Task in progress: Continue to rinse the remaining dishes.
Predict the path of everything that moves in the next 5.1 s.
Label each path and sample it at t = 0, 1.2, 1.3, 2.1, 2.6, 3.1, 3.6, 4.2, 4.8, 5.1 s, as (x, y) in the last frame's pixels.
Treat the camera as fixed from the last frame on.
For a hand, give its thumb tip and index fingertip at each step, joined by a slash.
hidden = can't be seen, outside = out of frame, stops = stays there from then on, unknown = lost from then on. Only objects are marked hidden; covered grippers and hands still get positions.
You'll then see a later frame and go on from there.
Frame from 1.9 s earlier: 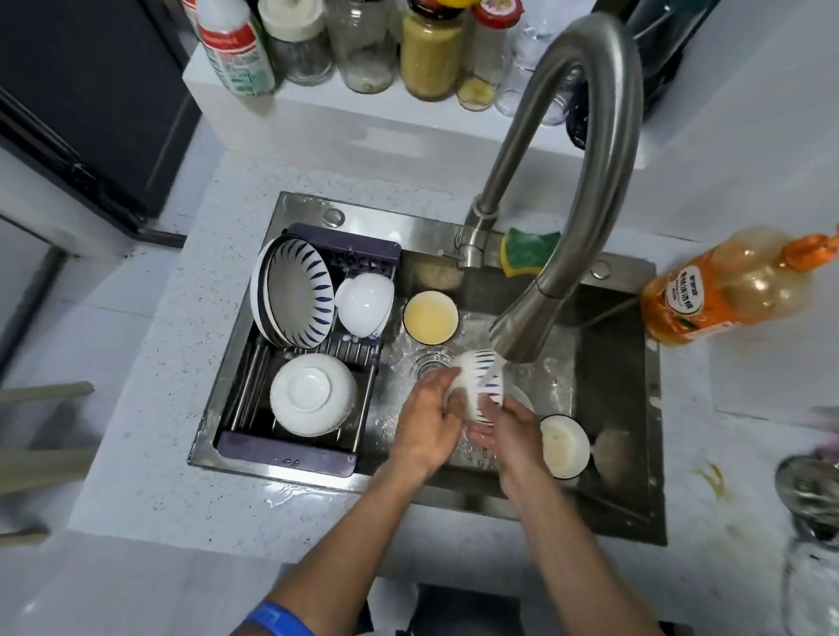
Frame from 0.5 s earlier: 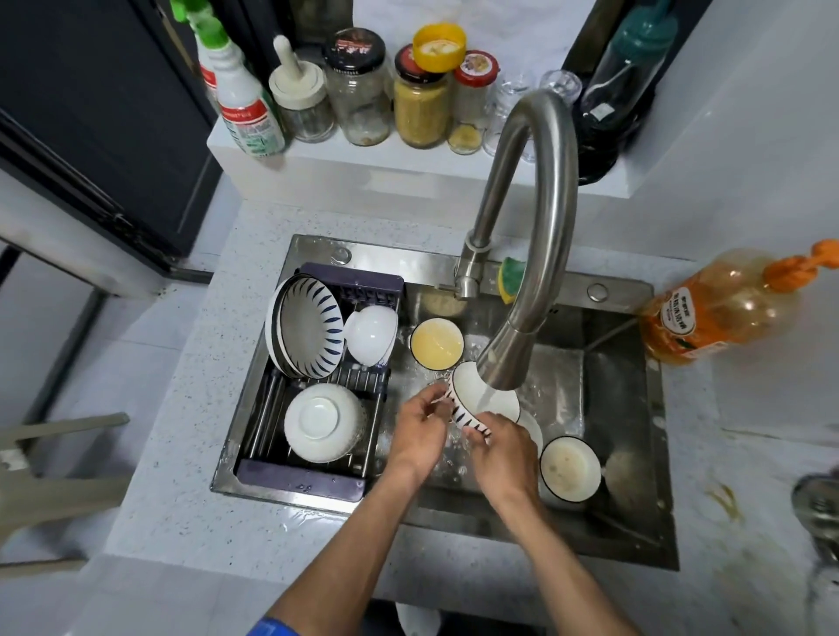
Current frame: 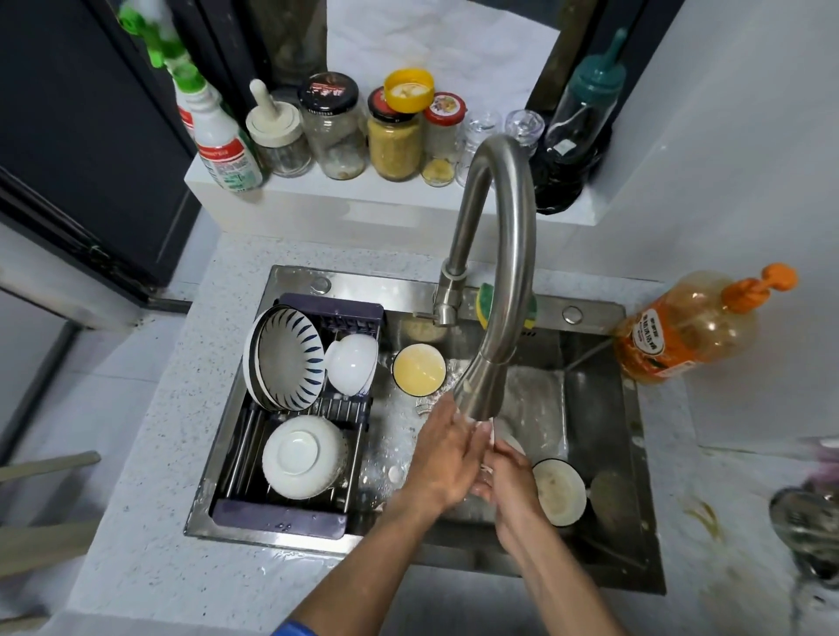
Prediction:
white bowl with dark blue stripes: (482, 422) (426, 438) (430, 433) (451, 425) (443, 428) (451, 427) (481, 440) (414, 430) (302, 447) (305, 447)
left hand: (494, 418)/(488, 418) (440, 474)/(444, 451) (429, 478)/(438, 454) (405, 451)/(398, 430) (405, 449)/(403, 433) (406, 445)/(407, 431) (487, 421)/(469, 401) (449, 427)/(391, 398) (327, 472)/(292, 409) (339, 477)/(302, 412)
right hand: (479, 442)/(464, 438) (460, 457)/(448, 423) (448, 475)/(435, 451) (447, 478)/(461, 476) (446, 477)/(457, 475) (443, 471)/(453, 471) (479, 437)/(462, 435) (428, 445)/(411, 439) (395, 474)/(389, 472) (411, 475)/(406, 473)

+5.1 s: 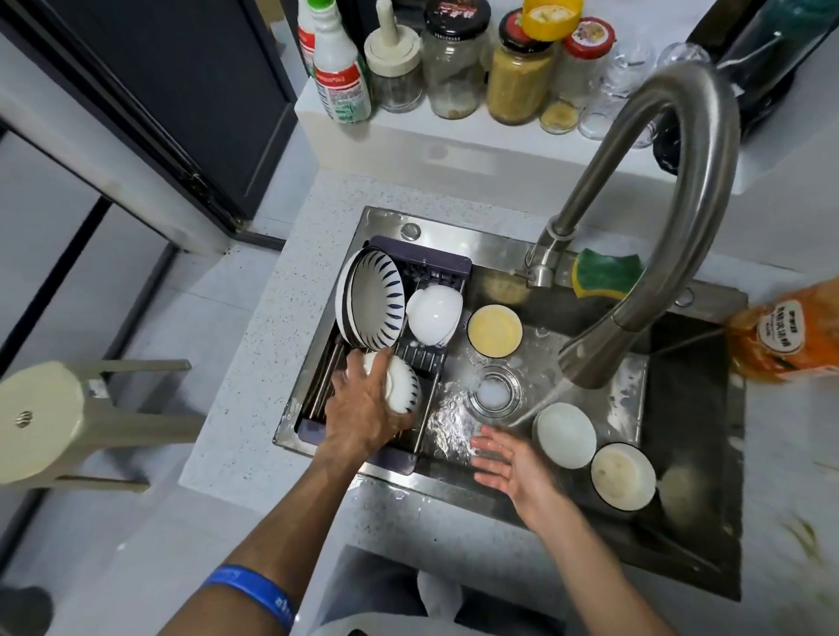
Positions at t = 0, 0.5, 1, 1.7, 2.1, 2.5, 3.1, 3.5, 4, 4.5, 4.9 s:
small white bowl: (564, 434) (564, 434) (563, 434) (526, 392) (529, 393) (571, 416) (547, 395) (547, 385) (528, 374) (532, 378) (532, 386)
left hand: (417, 419)/(389, 352) (500, 413)/(500, 384) (490, 429)/(494, 411) (491, 406)/(496, 388) (536, 406)/(529, 374) (569, 383)/(555, 372) (567, 371)/(529, 375) (559, 383)/(553, 365) (505, 414)/(520, 410) (496, 388)/(490, 345) (506, 405)/(516, 371)
right hand: (486, 430)/(479, 428) (525, 450)/(528, 444) (572, 449)/(569, 444) (530, 425)/(522, 416) (524, 408)/(516, 401) (563, 426)/(556, 419) (568, 416)/(551, 411) (574, 383)/(540, 395) (548, 400)/(544, 386) (553, 400)/(550, 372) (540, 426)/(546, 392)

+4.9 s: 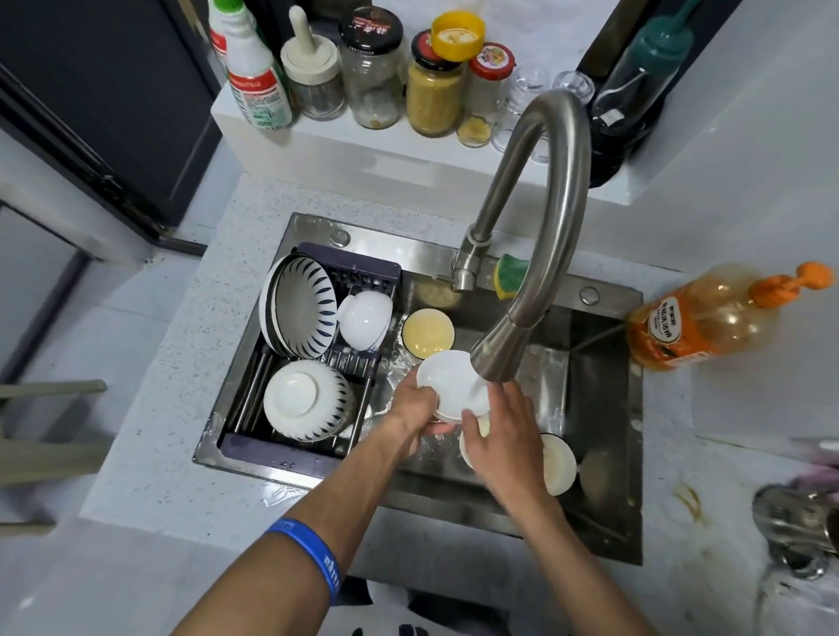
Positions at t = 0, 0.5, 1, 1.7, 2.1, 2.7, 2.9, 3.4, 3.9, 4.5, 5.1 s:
small white bowl: (454, 384) (449, 380) (458, 381) (464, 386) (502, 406) (370, 335) (360, 308) (363, 308) (331, 321) stops
small white bowl: (475, 443) (475, 443) (475, 443) (475, 443) (475, 443) (475, 443) (475, 443) (475, 443) (486, 422) (448, 384) (460, 387)
left hand: (432, 404)/(441, 371) (426, 374)/(441, 381) (402, 384)/(421, 379) (460, 389)/(454, 358) (506, 377)/(493, 372) (371, 312)/(352, 305) (361, 289)/(345, 280) (376, 318)/(370, 293) (421, 401)/(433, 388) (405, 392)/(412, 381) (464, 406)/(463, 373)
right hand: (461, 422)/(467, 389) (459, 438)/(453, 431) (469, 448)/(458, 431) (457, 393)/(458, 382) (505, 397)/(491, 389) (407, 368)/(401, 368) (423, 400)/(420, 402) (446, 442)/(445, 441) (472, 447)/(469, 445) (458, 420)/(447, 400) (462, 403)/(453, 397)

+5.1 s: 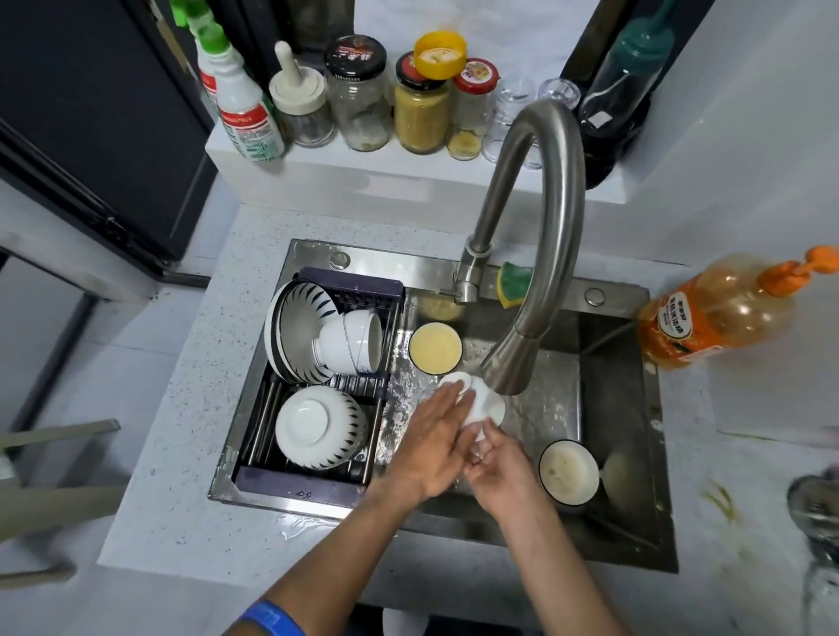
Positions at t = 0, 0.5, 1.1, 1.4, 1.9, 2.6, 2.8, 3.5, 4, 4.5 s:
small white bowl: (472, 403) (496, 416) (458, 396) (466, 405) (480, 409) (485, 397) (472, 401) (495, 413) (469, 398) (389, 358)
left hand: (478, 421)/(474, 386) (485, 359)/(479, 378) (454, 428)/(463, 409) (424, 410)/(433, 369) (425, 398)/(432, 387) (433, 393)/(443, 393) (422, 392)/(433, 390) (503, 396)/(496, 381) (483, 379)/(446, 360) (416, 358)/(376, 333)
right hand: (475, 418)/(466, 412) (508, 427)/(494, 423) (466, 419)/(462, 404) (467, 445)/(470, 445) (473, 451)/(474, 449) (475, 452)/(476, 445) (472, 453)/(472, 448) (489, 415)/(482, 412) (470, 407)/(457, 402) (392, 395)/(387, 382)

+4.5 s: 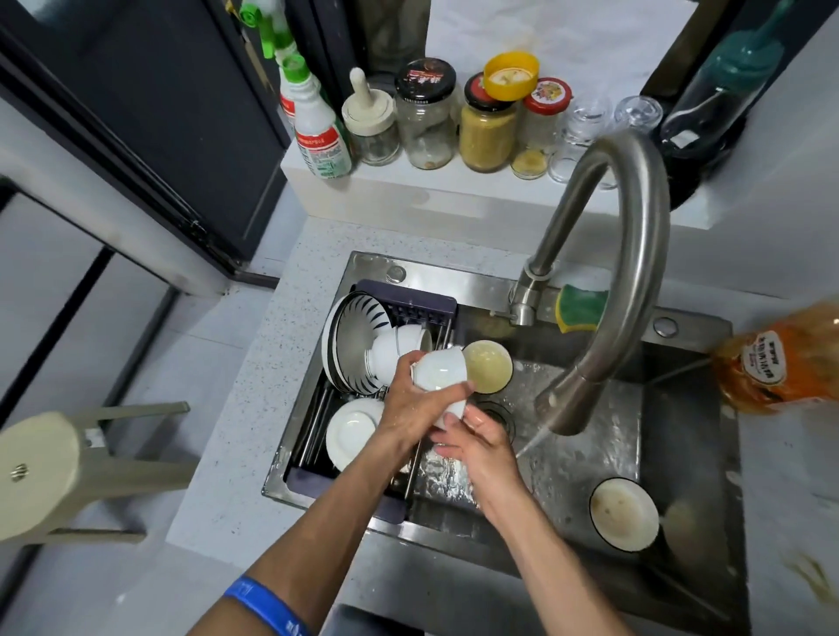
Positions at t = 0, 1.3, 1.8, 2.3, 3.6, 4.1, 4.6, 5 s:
small white bowl: (388, 355) (416, 358) (415, 356) (400, 354) stops
small white bowl: (440, 379) (396, 352) (402, 355) (383, 355) stops
white bowl with black rim: (623, 514) (623, 514) (623, 514) (623, 509) (502, 431) (555, 445) (532, 444) (530, 450)
small white bowl with blue mark: (414, 342) (435, 353) (430, 357) stops
left hand: (468, 384)/(429, 353) (411, 345)/(381, 325) (418, 362)/(410, 333) (507, 432)/(514, 430) (487, 437)/(497, 419) (594, 488)/(598, 437) (554, 436)/(546, 426) (517, 394)/(526, 416)
right hand: (442, 418)/(437, 404) (410, 358)/(420, 358) (425, 383)/(434, 378) (580, 516)/(586, 512) (504, 447)/(502, 441) (570, 474)/(546, 446) (538, 472)/(521, 459) (545, 465)/(534, 461)

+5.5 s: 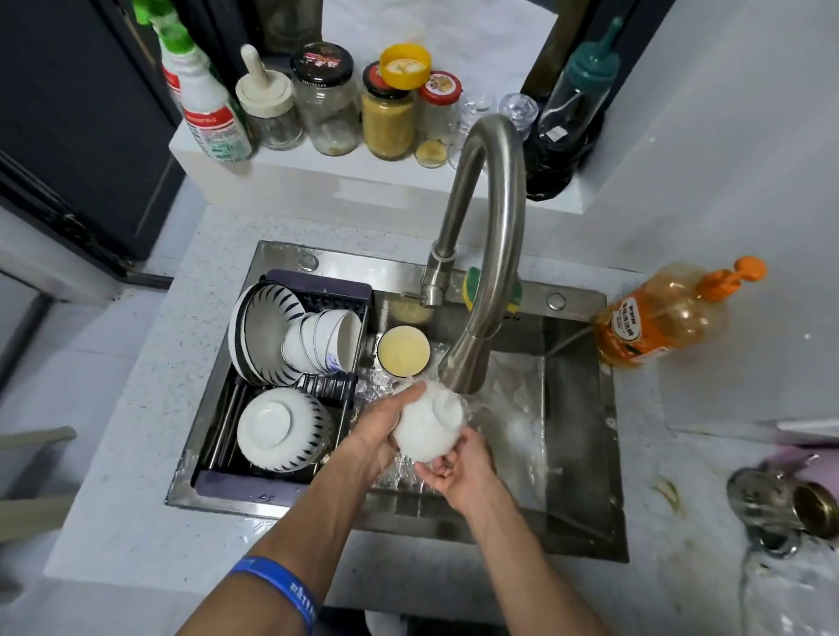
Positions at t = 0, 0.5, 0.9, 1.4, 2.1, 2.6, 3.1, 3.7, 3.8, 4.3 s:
white bowl with black rim: (429, 421) (427, 400) (422, 410) (422, 401) (465, 422) (430, 416) (418, 390) (436, 394) (430, 391) (416, 386)
left hand: (432, 385)/(427, 397) (416, 439)/(423, 430) (398, 434)/(410, 410) (394, 402)/(385, 372) (474, 388)/(462, 382) (434, 375)/(417, 391) (436, 394)/(423, 380) (423, 429)/(416, 373) (416, 415)/(410, 373) (446, 396)/(407, 358)
right hand: (452, 426)/(434, 435) (445, 429)/(437, 406) (433, 449)/(441, 448) (417, 430)/(422, 428) (471, 406)/(451, 418) (460, 400)/(430, 418) (442, 399)/(419, 411) (448, 428)/(452, 392) (441, 426)/(440, 398) (424, 399)/(397, 410)

